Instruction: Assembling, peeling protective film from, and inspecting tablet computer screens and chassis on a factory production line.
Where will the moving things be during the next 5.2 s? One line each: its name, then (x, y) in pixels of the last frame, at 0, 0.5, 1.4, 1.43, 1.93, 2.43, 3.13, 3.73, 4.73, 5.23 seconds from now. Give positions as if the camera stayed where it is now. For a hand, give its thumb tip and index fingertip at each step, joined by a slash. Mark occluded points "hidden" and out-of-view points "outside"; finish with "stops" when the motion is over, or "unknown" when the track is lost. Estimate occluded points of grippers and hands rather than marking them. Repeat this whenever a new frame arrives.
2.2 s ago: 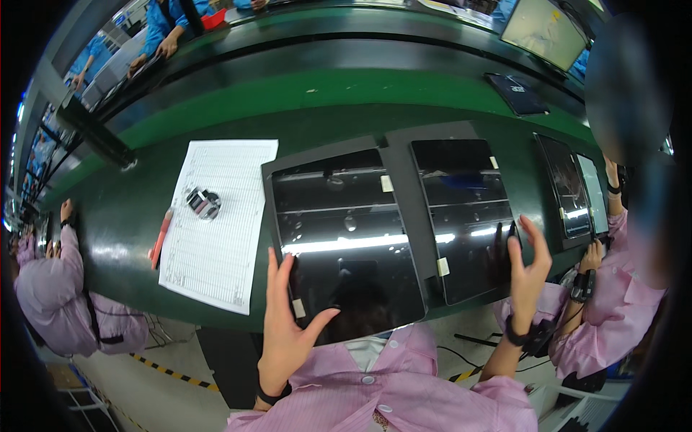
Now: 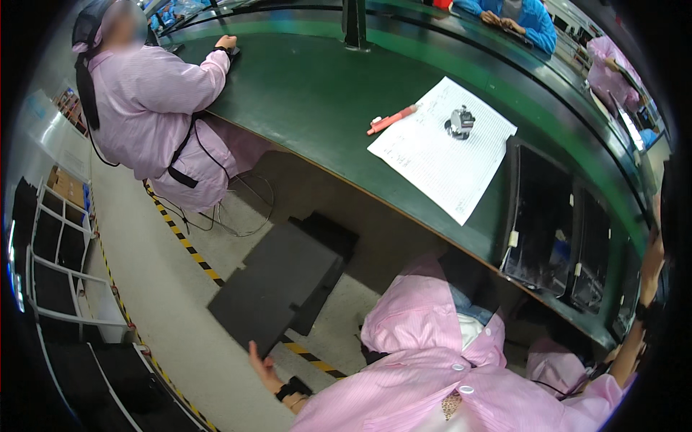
black tablet with white setup screen: (538, 221) (538, 221) (538, 221) (538, 221) (538, 221) (538, 221) (547, 224) (550, 228) (526, 240) (559, 234)
black tablet with colorful lock screen: hidden (612, 187) (400, 109) (406, 104) (374, 96) (377, 89) stops
dark gray foam pad: (272, 286) (253, 171) (341, 162) (345, 154) (346, 133) (402, 125) stops
left hand: (251, 343)/(258, 344) (259, 283)/(267, 277) (343, 219)/(346, 221) (350, 217)/(351, 218) (345, 209)/(348, 205) (357, 247)/(330, 227) (493, 278)/(502, 253) (489, 290)/(502, 267) (561, 189)/(561, 166) (576, 202)/(574, 177)
right hand: (655, 228)/(659, 211) (635, 252)/(641, 227) (473, 120)/(446, 107) (470, 117)/(443, 105) (446, 104)/(409, 83) (587, 150)/(588, 147) (557, 287)/(576, 266) (559, 286)/(576, 271) (577, 277)/(586, 268) (580, 279)/(588, 270)

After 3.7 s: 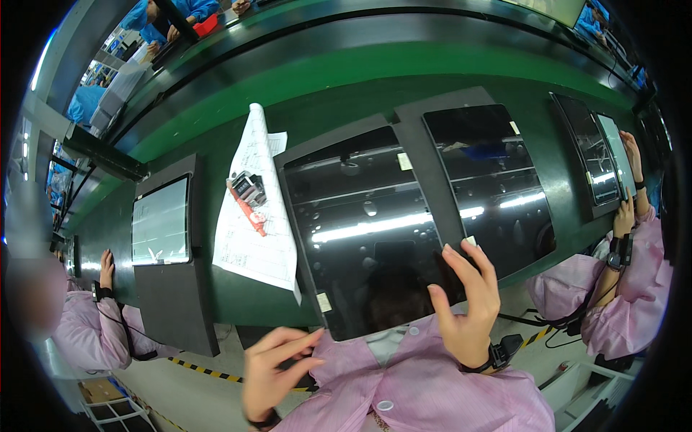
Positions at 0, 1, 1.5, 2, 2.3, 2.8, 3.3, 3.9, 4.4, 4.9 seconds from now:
black tablet with white setup screen: (370, 232) (363, 250) (379, 241) (361, 234) (362, 241) (360, 248) (357, 245) (355, 245) (383, 237) (369, 257)
left hand: (322, 361)/(319, 334) (379, 139)/(364, 108) (380, 172)/(361, 131) (325, 315)/(312, 313) (334, 327)/(311, 308) (307, 295)/(300, 282) (278, 249)/(289, 275) (270, 253)/(283, 280) (290, 256)/(283, 247) (387, 155)/(360, 111)
right hand: (435, 288)/(451, 256) (472, 244)/(481, 221) (476, 246)/(483, 225) (408, 252)/(422, 185) (400, 218)/(404, 185) (549, 198)/(554, 178) (593, 201)/(598, 194) (558, 266)/(559, 262) (417, 330)/(426, 313) (416, 324)/(433, 287)

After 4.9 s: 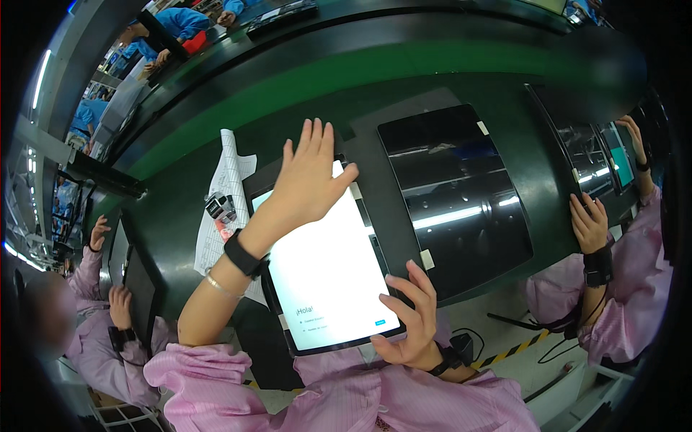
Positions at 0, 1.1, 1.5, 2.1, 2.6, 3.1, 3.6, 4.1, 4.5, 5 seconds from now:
black tablet with white setup screen: (324, 265) (326, 270) (326, 268) (327, 267) (324, 272) (320, 257) (301, 283) (333, 315) (337, 307) (325, 319)
left hand: (348, 166)/(323, 126) (335, 169)/(334, 162) (349, 168)/(337, 139) (355, 158)/(323, 123) (344, 181)/(324, 137) (302, 343)/(294, 342) (307, 367)/(290, 339) (313, 351)/(310, 330) (319, 345)/(319, 321) (310, 352)/(310, 323)
right hand: (369, 330)/(383, 295) (357, 323)/(371, 289) (362, 321)/(377, 288) unknown

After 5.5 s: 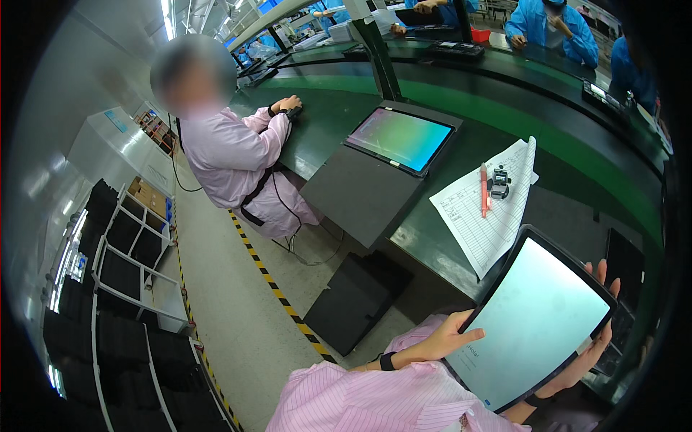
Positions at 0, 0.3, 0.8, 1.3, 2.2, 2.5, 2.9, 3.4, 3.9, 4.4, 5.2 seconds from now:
black tablet with white setup screen: (530, 321) (530, 323) (529, 322) (529, 323) (528, 322) (530, 323) (530, 325) (526, 325) (521, 328) (527, 325) (464, 294)
left hand: (485, 333)/(494, 320) (485, 335)/(494, 323) (485, 334)/(493, 322) (486, 333)/(492, 322) (485, 334)/(490, 323) (479, 332)/(486, 322) (480, 331)/(488, 323) (473, 328)/(478, 322) (477, 329)/(482, 322) (477, 328)/(483, 323) (418, 310)/(429, 303)
right hand: (609, 321)/(615, 277) (609, 319)/(615, 285) (613, 314)/(613, 290) (612, 313)/(611, 288) (612, 311)/(610, 285) (609, 306)/(605, 280) (610, 306)/(606, 281) (605, 305)/(600, 281) unknown

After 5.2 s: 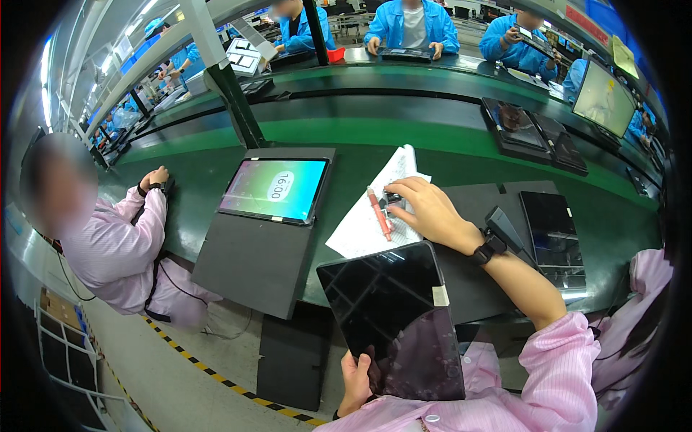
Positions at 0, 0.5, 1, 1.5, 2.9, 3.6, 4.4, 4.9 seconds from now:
black tablet with white setup screen: (398, 319) (385, 322) (404, 321) (429, 325) (445, 322) (436, 361) (425, 354) (425, 353)
left hand: (363, 354)/(368, 341) (353, 354)/(359, 345) (364, 354)/(368, 343) (382, 352)/(383, 343) (400, 348)/(403, 339) (395, 392)/(388, 385) (385, 385)/(375, 381) (383, 383)/(376, 377)
right hand: (397, 210)/(394, 186) (394, 211)/(394, 189) (463, 251)/(423, 231) (495, 262)/(458, 250) (508, 250)/(487, 244) (309, 229)/(300, 213) stops

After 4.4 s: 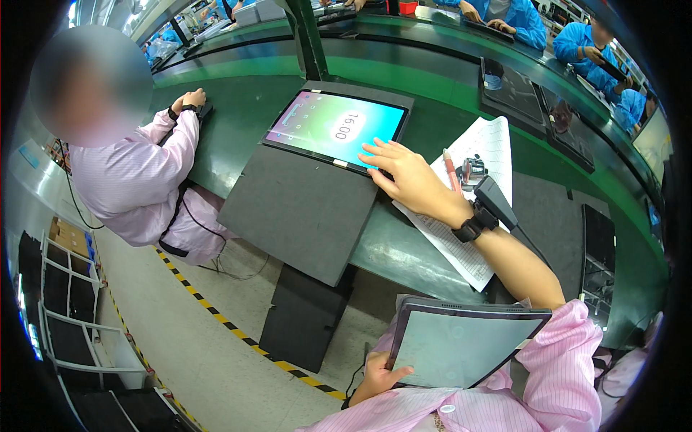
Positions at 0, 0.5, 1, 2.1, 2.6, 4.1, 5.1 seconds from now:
black tablet with white setup screen: (463, 343) (462, 343) (457, 340) (456, 327) (462, 323) (494, 292) (495, 290)
left hand: (415, 369)/(403, 361) (414, 367)/(405, 357) (409, 364)/(403, 355) (400, 345)/(404, 330) (402, 342)/(403, 330) (465, 306)/(464, 297) (470, 305)/(467, 298)
right hand: (375, 175)/(366, 157) (373, 179)/(367, 159) (372, 177)/(368, 158) (548, 287)/(516, 262) (554, 284)/(521, 257) (567, 329)/(589, 305) (569, 326)/(589, 306)

